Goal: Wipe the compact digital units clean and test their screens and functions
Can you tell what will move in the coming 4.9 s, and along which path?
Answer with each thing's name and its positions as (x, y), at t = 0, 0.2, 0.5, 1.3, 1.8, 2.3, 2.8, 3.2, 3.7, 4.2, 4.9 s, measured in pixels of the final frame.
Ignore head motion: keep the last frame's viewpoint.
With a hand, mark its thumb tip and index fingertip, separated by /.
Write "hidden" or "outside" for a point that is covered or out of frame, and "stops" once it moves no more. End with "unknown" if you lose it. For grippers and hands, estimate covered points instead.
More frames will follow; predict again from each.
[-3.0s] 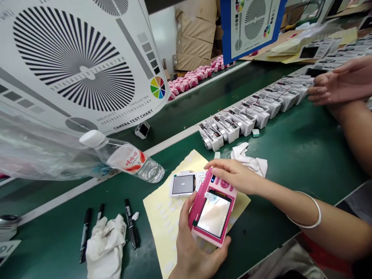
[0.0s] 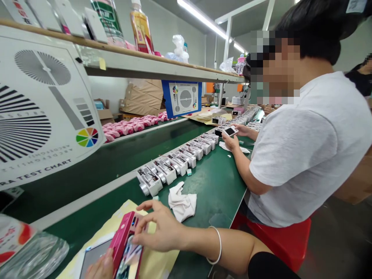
pink compact camera: hidden (133, 270) outside outside outside outside outside outside outside (127, 270) (126, 266)
small white oval sticker: hidden hidden (146, 214) (153, 243) (156, 244) (139, 236) (133, 237) (135, 234) (137, 236) (136, 227) (136, 226)
right hand: (132, 240)/(138, 236) (147, 213)/(150, 214) (145, 218)/(145, 215) (156, 242)/(155, 228) (155, 241)/(150, 236) outside/(126, 226) (140, 275)/(126, 231) (137, 271)/(129, 234) (142, 274)/(127, 238) (140, 221)/(139, 228) (139, 217)/(136, 228)

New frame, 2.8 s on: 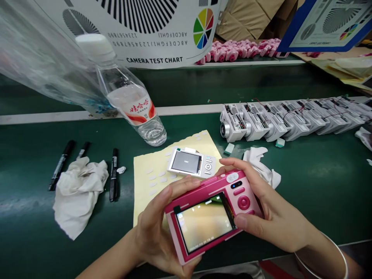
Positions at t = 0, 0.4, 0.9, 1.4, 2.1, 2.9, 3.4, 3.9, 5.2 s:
pink compact camera: (212, 215) (212, 210) (213, 211) (213, 198) (209, 189) (213, 209) (212, 207) (217, 209) (226, 230)
small white oval sticker: (232, 177) (229, 172) (230, 175) (228, 164) (226, 163) (238, 182) (231, 183) hidden (229, 197)
left hand: (207, 262)/(168, 194) (201, 247)/(172, 176) (205, 251)/(177, 200) (204, 240)/(185, 172) (206, 234)/(212, 189) (199, 228)/(197, 214) (197, 224)/(202, 189) (196, 225)/(229, 180) (201, 254)/(258, 203)
right hand: (232, 222)/(223, 162) (226, 211)/(218, 164) (226, 215)/(219, 169) (233, 161)/(221, 163) (235, 156)/(219, 161) (251, 193)/(230, 177) (240, 197)/(226, 177) (225, 190)/(215, 181) (240, 201)/(221, 191)

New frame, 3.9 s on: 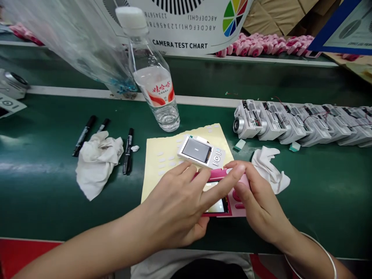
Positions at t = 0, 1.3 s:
pink compact camera: (224, 194) (232, 212)
left hand: (200, 206)/(240, 167) (203, 230)/(269, 190)
right hand: (234, 178)/(224, 169) (249, 188)/(231, 177)

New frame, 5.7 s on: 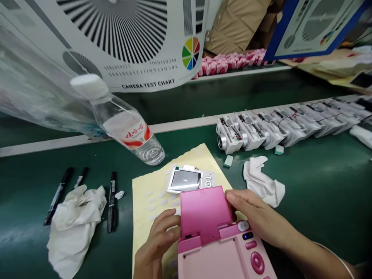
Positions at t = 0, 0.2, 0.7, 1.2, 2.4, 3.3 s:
pink compact camera: (221, 244) (221, 238) (252, 187) (314, 145) (312, 144) (322, 144)
left hand: outside/(178, 234) (169, 250)/(178, 226) (250, 211)/(233, 164) (311, 165)/(303, 126) (310, 158)/(300, 124) (312, 160)/(306, 125)
right hand: (223, 191)/(233, 218) (225, 183)/(230, 213) (258, 142)/(254, 164) (322, 124)/(316, 125) (328, 132)/(327, 132) unknown

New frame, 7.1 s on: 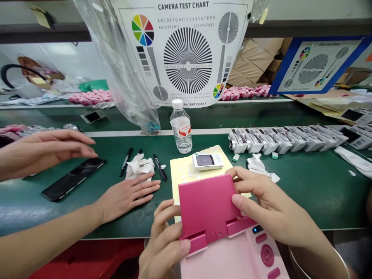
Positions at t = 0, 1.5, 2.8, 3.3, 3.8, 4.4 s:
pink compact camera: (224, 236) (87, 168) hidden hidden outside (186, 154)
left hand: (141, 184)/(153, 177) (24, 221)/(40, 174) (140, 197)/(143, 189) (154, 204)/(153, 191) (71, 234)/(91, 219) (124, 205)/(149, 186)
right hand: (231, 194)/(235, 217) (154, 118)/(143, 112) (211, 170)/(213, 156) (114, 159)/(122, 163) outside (202, 146)/(199, 135)

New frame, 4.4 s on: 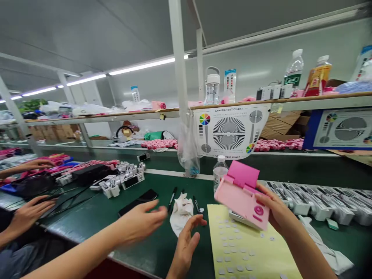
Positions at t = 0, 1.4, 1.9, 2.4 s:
pink compact camera: (243, 197) (290, 249) (286, 250) (295, 259)
left hand: (196, 228)/(212, 218) outside/(250, 238) outside/(251, 242) outside/(259, 253)
right hand: (250, 193)/(245, 184) (319, 258)/(289, 242) outside/(293, 261) outside/(321, 264)

